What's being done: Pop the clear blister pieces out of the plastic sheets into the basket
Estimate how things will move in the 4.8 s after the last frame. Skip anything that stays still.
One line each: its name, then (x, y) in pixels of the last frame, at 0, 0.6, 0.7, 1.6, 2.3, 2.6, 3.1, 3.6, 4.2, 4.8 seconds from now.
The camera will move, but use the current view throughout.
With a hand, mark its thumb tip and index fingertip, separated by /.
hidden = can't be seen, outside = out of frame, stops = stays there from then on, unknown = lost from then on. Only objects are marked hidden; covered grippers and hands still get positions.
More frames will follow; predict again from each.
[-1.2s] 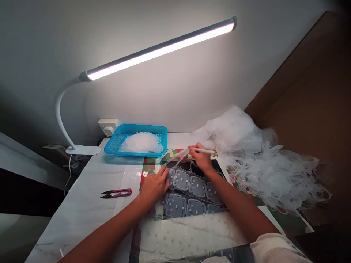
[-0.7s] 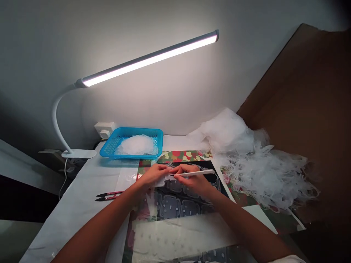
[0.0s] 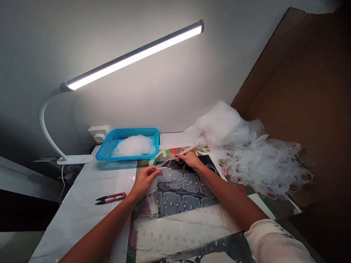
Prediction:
white pen-shaped craft tool: (186, 150) (170, 137) (169, 137) (235, 171) (223, 183) (222, 185) (246, 166) (233, 161) (221, 158) (219, 168)
clear blister piece: (205, 188) (205, 188) (205, 188) (205, 188) (205, 188) (205, 188) (222, 159) (208, 178) (207, 175) hidden
left hand: (162, 170)/(162, 173) (157, 166)/(156, 168) (157, 164)/(155, 168) (150, 140)/(149, 137) (201, 203)/(203, 187) (199, 203)/(202, 187) (201, 199)/(202, 186) (208, 173)/(203, 172) (203, 170)/(197, 171) (185, 181)/(187, 177)
right hand: (177, 154)/(182, 156) (161, 142)/(164, 142) (159, 142)/(162, 142) (216, 170)/(219, 173) (208, 185)/(210, 188) (208, 185)/(211, 188) (228, 160)/(228, 164) (214, 165)/(219, 169) (209, 162)/(213, 166) (204, 168)/(207, 172)

